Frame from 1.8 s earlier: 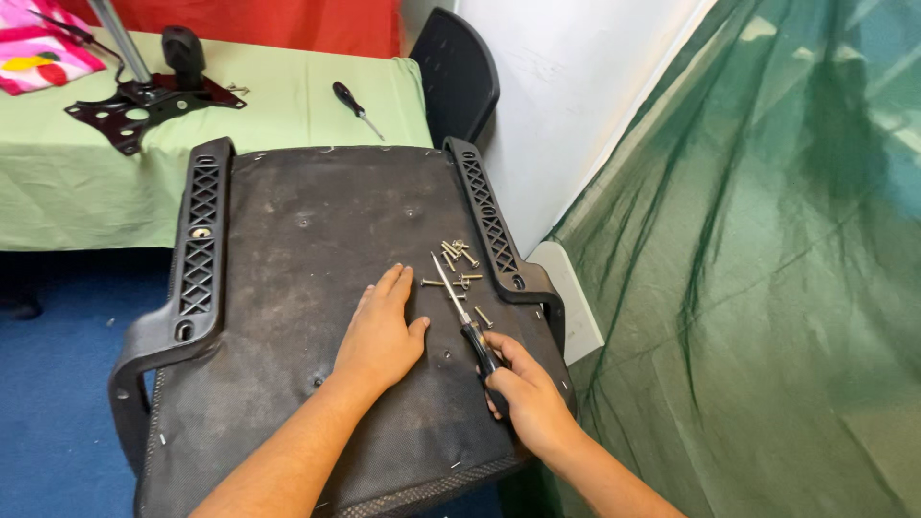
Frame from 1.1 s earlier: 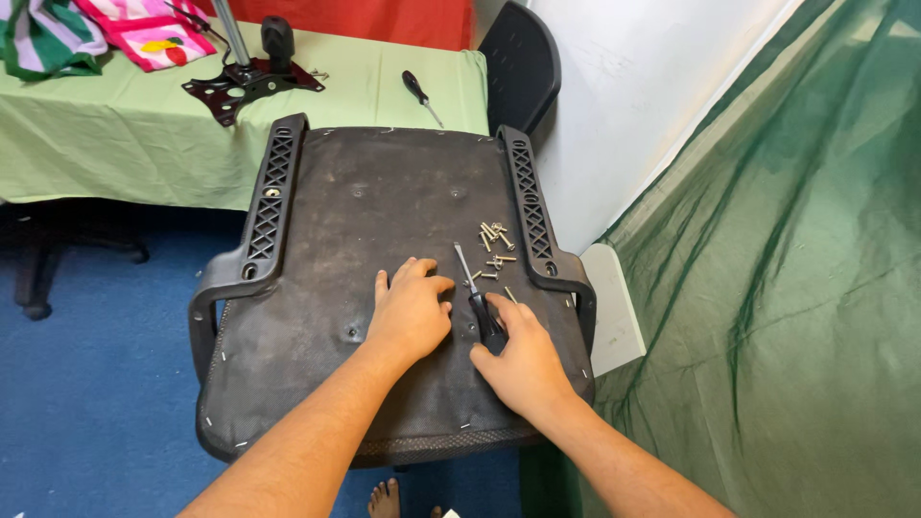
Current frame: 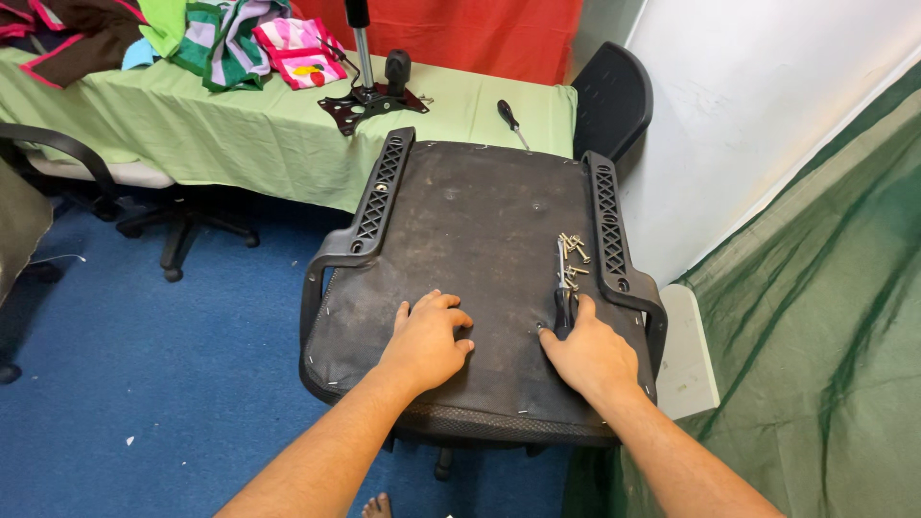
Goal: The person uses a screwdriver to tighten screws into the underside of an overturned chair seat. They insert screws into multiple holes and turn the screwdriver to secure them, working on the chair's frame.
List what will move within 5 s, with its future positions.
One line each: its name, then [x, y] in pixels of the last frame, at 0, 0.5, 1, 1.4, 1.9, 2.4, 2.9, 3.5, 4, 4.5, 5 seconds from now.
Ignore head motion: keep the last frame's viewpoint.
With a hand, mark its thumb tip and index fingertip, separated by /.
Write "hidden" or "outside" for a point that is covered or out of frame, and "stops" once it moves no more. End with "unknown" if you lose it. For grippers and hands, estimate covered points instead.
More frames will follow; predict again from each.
left hand: [470, 346]/[468, 328] [420, 344]/[425, 325] [355, 339]/[366, 324] [325, 343]/[339, 326] [313, 324]/[328, 309] [330, 250]/[344, 243] [350, 223]/[362, 219] [365, 228]/[378, 227] [375, 230]/[391, 230] [419, 245]/[430, 243] [437, 256]/[444, 252]
right hand: [542, 332]/[586, 297] [526, 321]/[585, 294] [486, 322]/[529, 298] [507, 325]/[542, 305] [501, 331]/[549, 306] [401, 278]/[420, 254] [389, 267]/[406, 246] [389, 265]/[406, 247] [430, 258]/[441, 255] [560, 279]/[567, 275] [568, 267]/[560, 255]

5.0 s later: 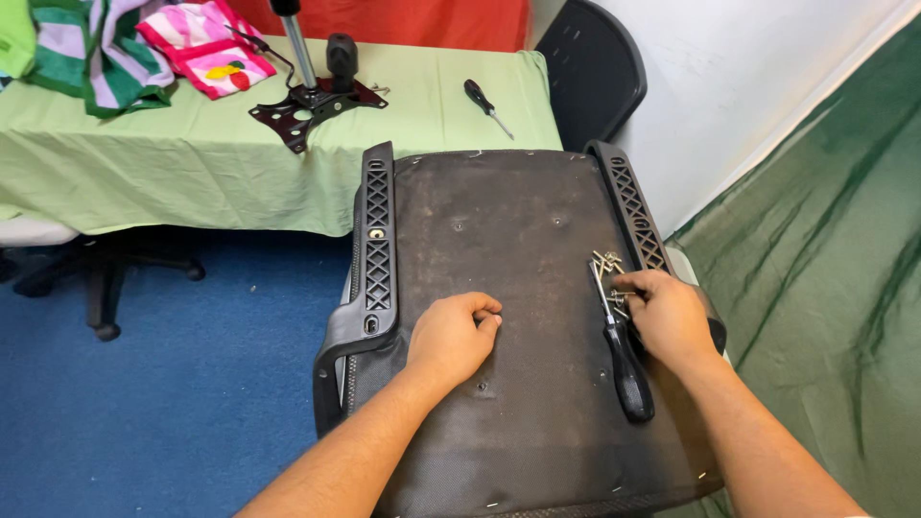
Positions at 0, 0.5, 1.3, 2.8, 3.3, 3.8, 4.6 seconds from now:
large black-handled screwdriver: [617, 342] [617, 342] [617, 342] [549, 327] [445, 300] [431, 285] [434, 281]
silver screw: hidden [612, 271] [519, 328] hidden [334, 289] [338, 298] [343, 295]
black plastic lattice armrest: [376, 279] [376, 279] [376, 279] [385, 276] [393, 271] stops
left hand: [494, 319]/[496, 309] [501, 319]/[499, 306] [520, 323]/[520, 320] [354, 259]/[364, 256] [366, 298]/[362, 278] [368, 305]/[368, 276] [354, 301]/[365, 277]
right hand: [631, 295]/[618, 280] [616, 284]/[609, 262] [521, 330]/[525, 293] [537, 341]/[526, 307] [404, 332]/[416, 291] [392, 338]/[407, 283] [391, 330]/[410, 283]

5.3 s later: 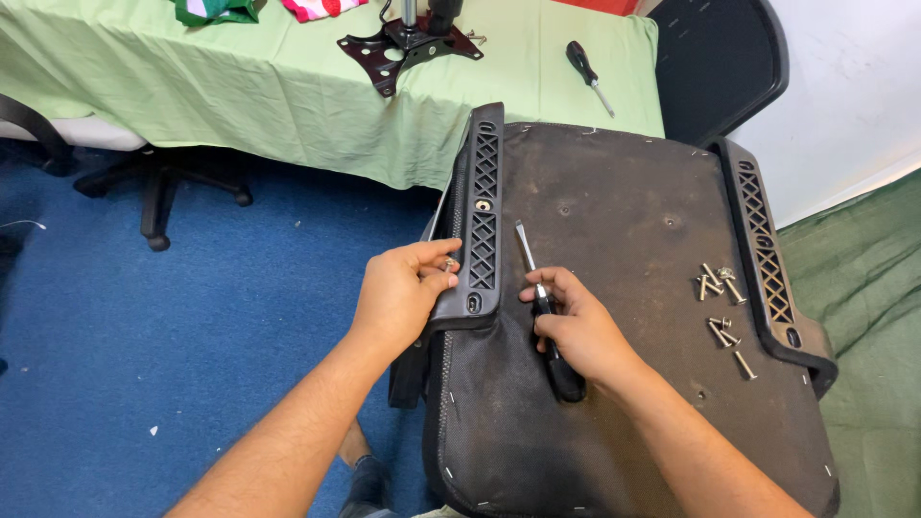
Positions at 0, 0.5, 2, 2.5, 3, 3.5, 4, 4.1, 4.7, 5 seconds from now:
large black-handled screwdriver: [544, 311] [542, 309] [531, 278] [529, 274] [530, 274] [530, 275] [532, 273] [533, 273] [604, 336] [620, 356]
silver screw: [450, 265] [466, 282] [474, 287] [480, 302] stops
left hand: [452, 276]/[456, 249] [472, 292]/[473, 276] [477, 294]/[479, 279] [480, 305]/[483, 295] [473, 295]/[474, 288] [471, 300]/[475, 293] [480, 300]/[477, 293] stops
right hand: [538, 325]/[526, 282] [536, 326]/[519, 277] [483, 312]/[501, 276] [481, 315]/[503, 277] [482, 312]/[503, 275] [482, 313]/[505, 276] [485, 312]/[505, 277] [486, 315]/[506, 279] [600, 304]/[557, 327] [618, 342]/[584, 328]

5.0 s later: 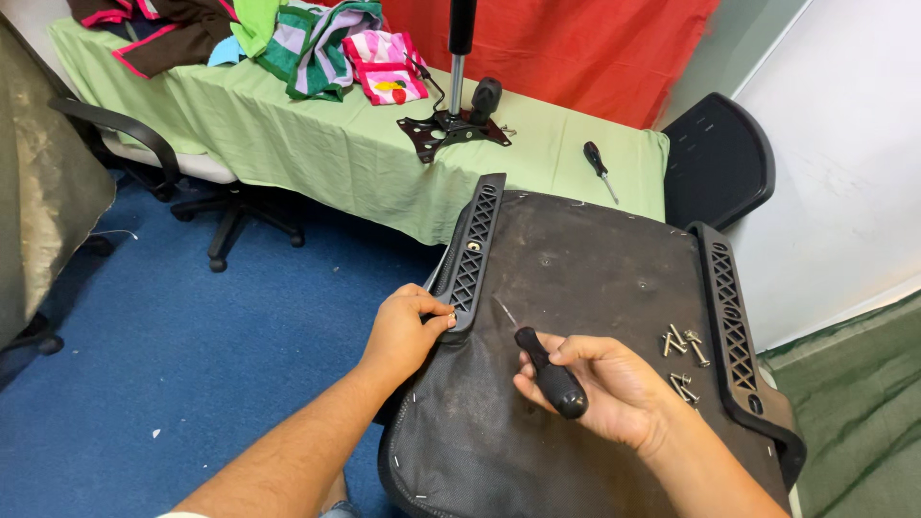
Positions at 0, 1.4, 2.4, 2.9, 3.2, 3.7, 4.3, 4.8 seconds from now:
large black-handled screwdriver: [538, 357] [497, 269] [468, 262] [463, 258] [452, 253] [446, 248] [419, 252] [445, 259]
right hand: [550, 355]/[527, 343] [500, 240]/[533, 224] [489, 206]/[500, 209] [466, 213]/[498, 181] [454, 212]/[473, 175] [454, 210]/[466, 168] [438, 206]/[431, 149] [451, 210]/[470, 195]

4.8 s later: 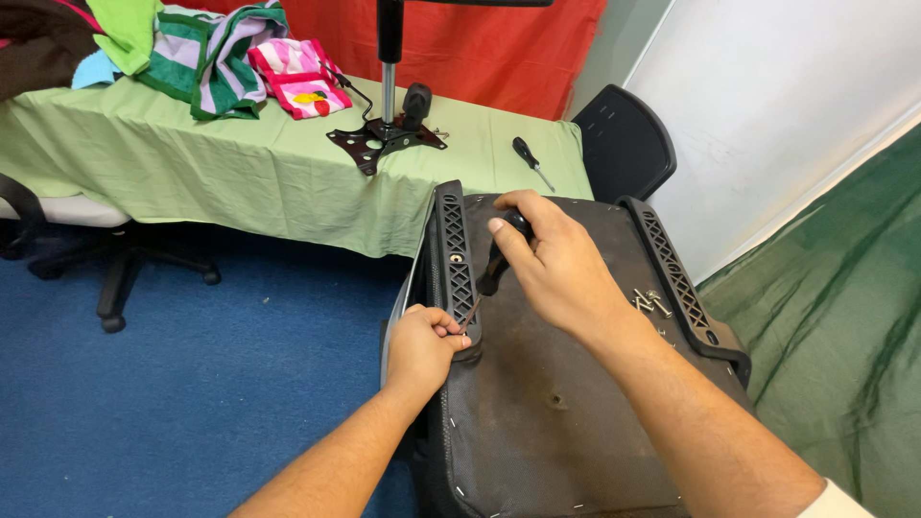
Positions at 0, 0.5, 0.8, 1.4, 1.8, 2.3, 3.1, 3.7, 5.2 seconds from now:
large black-handled screwdriver: [492, 273] [495, 283] [508, 279] [512, 285] [511, 280] [513, 277] [520, 280] [515, 280] [504, 278]
right hand: [497, 228]/[502, 212] [478, 254]/[481, 217] [508, 241]/[495, 195] [513, 249]/[493, 202] [511, 235]/[502, 218] [504, 241]/[507, 217] [513, 227]/[503, 218] [515, 236]/[495, 206] [484, 236]/[496, 233]

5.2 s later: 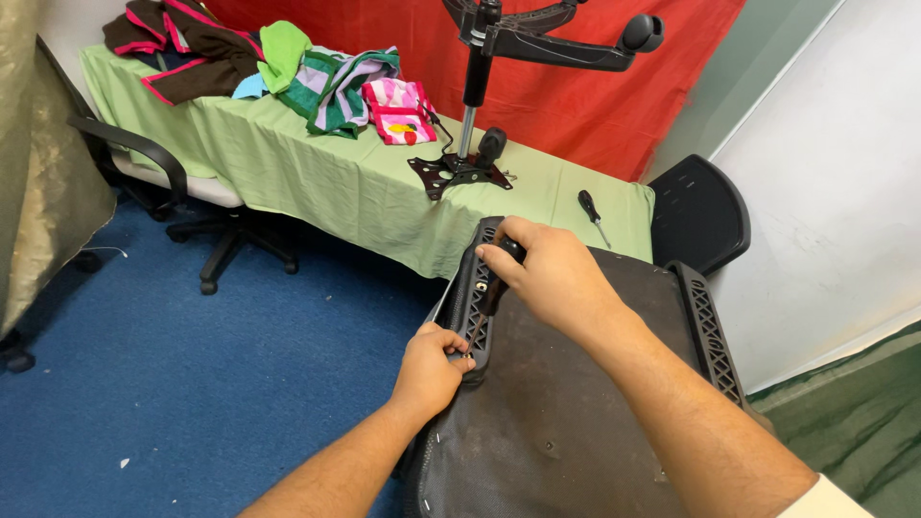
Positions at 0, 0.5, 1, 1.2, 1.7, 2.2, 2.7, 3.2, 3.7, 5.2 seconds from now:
right hand: [479, 250]/[498, 253] [493, 262]/[493, 222] [504, 254]/[494, 231] [489, 257]/[493, 234] [492, 256]/[491, 229] [495, 252]/[491, 226] [507, 242]/[496, 213] [507, 258]/[508, 250] [486, 257]/[501, 254] [494, 250]/[499, 223]

